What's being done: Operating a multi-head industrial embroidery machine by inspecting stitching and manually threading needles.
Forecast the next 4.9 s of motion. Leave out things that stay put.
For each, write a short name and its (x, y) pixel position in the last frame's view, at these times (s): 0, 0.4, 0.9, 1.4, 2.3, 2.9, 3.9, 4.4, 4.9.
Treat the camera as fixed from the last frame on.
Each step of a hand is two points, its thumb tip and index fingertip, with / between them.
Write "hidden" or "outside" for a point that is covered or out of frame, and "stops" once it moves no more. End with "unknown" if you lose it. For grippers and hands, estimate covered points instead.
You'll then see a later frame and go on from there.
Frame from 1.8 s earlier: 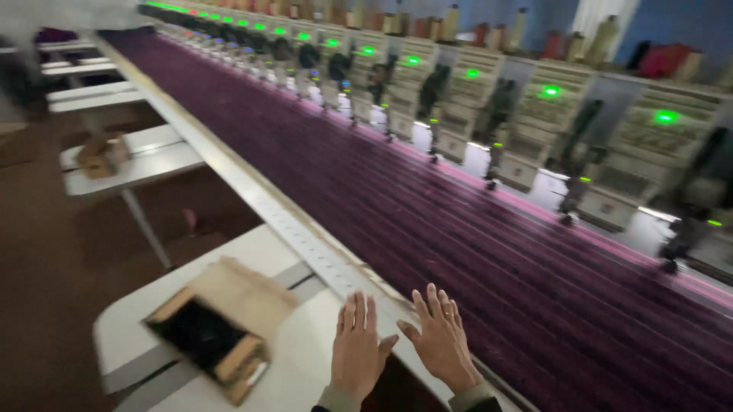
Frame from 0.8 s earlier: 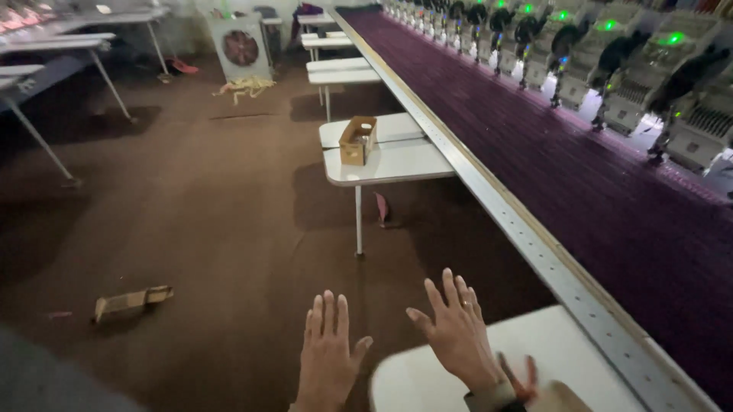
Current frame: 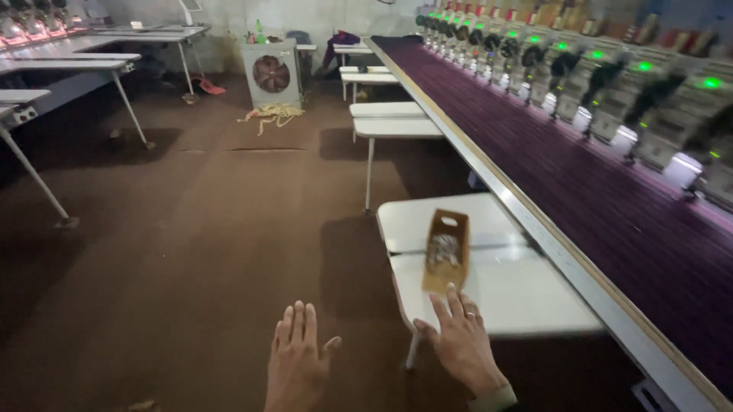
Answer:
left hand: (338, 338)/(307, 306) outside/(301, 408) (308, 330)/(283, 302) (311, 240)/(296, 221) (366, 177)/(362, 162) (412, 170)/(414, 157) (455, 183)/(457, 172) (474, 171)/(477, 167) (490, 161)/(492, 160)
right hand: (417, 321)/(432, 295) (424, 407)/(437, 365) (382, 313)/(395, 292) (347, 226)/(362, 217) (384, 180)/(399, 176) (420, 167)/(434, 166) (457, 183)/(468, 175) (476, 173)/(485, 171) (477, 175)/(485, 171)

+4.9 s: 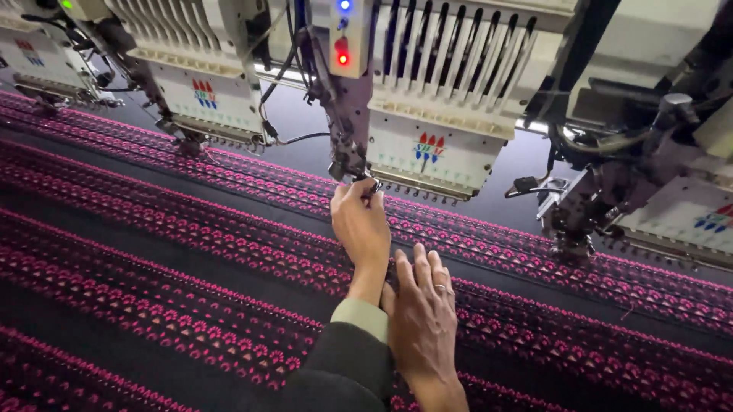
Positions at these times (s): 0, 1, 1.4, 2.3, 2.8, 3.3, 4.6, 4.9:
thin pink embroidery thread: (377, 190) (377, 203) (358, 206) hidden hidden hidden (367, 190) (366, 192)
left hand: (375, 193)/(374, 183) (376, 212)/(377, 208) (345, 200)/(355, 199) unknown
right hand: (383, 289)/(399, 252) (383, 196)/(384, 195) (369, 221)/(355, 221) (490, 287)/(483, 288) unknown

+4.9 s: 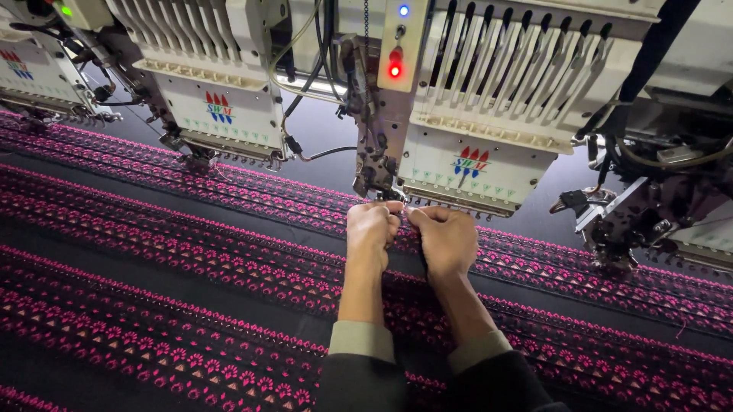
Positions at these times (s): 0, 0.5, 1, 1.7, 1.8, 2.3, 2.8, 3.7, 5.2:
thin pink embroidery thread: (404, 208) (405, 207) (405, 202) (397, 230) (395, 233) (404, 222) (413, 224) (428, 219) hidden
left hand: (384, 212)/(399, 205) (392, 208)/(398, 196) (395, 201)/(403, 192) (353, 199)/(346, 208) (368, 180)/(374, 220) (330, 192)/(344, 203) (321, 182)/(324, 168) (429, 199)/(443, 182) unknown
right hand: (409, 215)/(412, 216) (410, 214)/(413, 213) (412, 209)/(416, 211) (398, 240)/(399, 239) (396, 244)/(398, 244) (407, 237)/(411, 220) (420, 238)/(424, 232) (430, 245)/(425, 241) outside

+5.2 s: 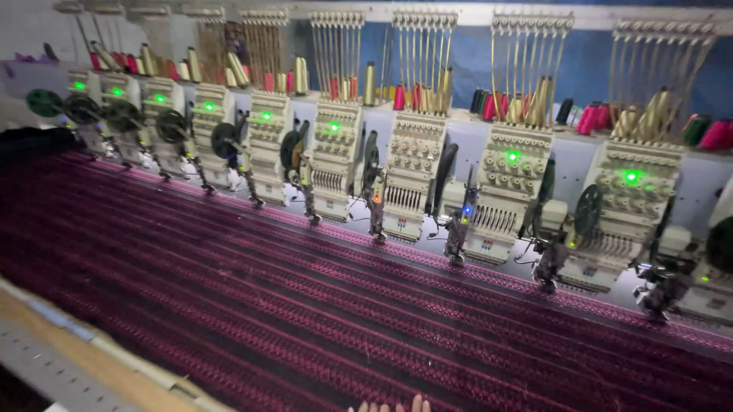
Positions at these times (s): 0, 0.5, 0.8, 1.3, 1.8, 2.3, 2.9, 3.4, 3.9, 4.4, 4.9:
right hand: (398, 399)/(403, 381) outside outside outside outside outside outside outside outside outside outside

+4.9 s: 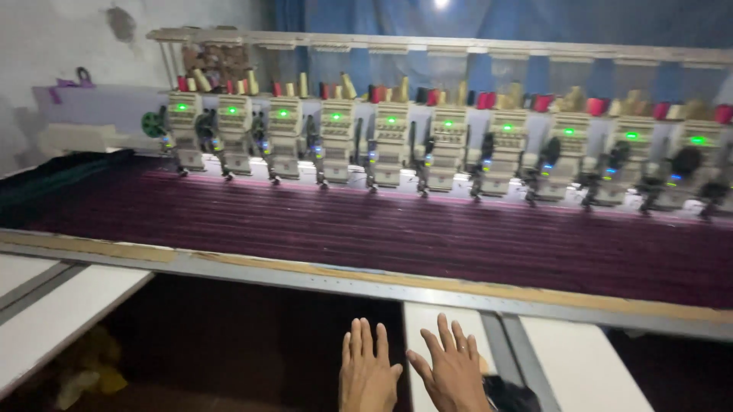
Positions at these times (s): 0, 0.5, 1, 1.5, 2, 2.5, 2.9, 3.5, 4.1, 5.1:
left hand: (402, 370)/(380, 328) (331, 302)/(315, 270) (270, 265)/(255, 239) (233, 241)/(220, 219) (210, 236)/(198, 219) (200, 231)/(193, 218) (192, 206)/(193, 198) (194, 185)/(198, 183) (188, 167)/(195, 172) (181, 167)/(179, 172)
right hand: (411, 358)/(424, 334) (335, 295)/(347, 277) (270, 259)/(284, 246) (234, 239)/(243, 226) (213, 238)/(215, 223) (204, 226)/(209, 210) (204, 215)/(208, 200) (201, 207)/(203, 196) (202, 206)/(205, 197) (216, 202)/(221, 194)

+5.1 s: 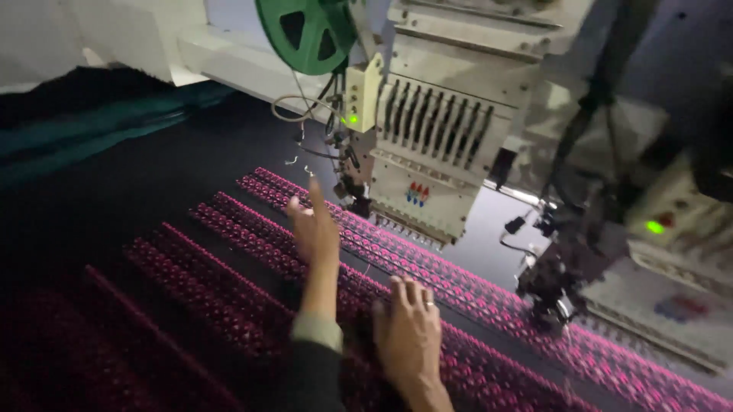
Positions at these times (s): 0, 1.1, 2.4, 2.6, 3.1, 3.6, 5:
left hand: (316, 189)/(307, 193) (623, 309)/(632, 308) outside outside outside outside outside
right hand: (380, 308)/(395, 282) outside outside outside outside outside outside

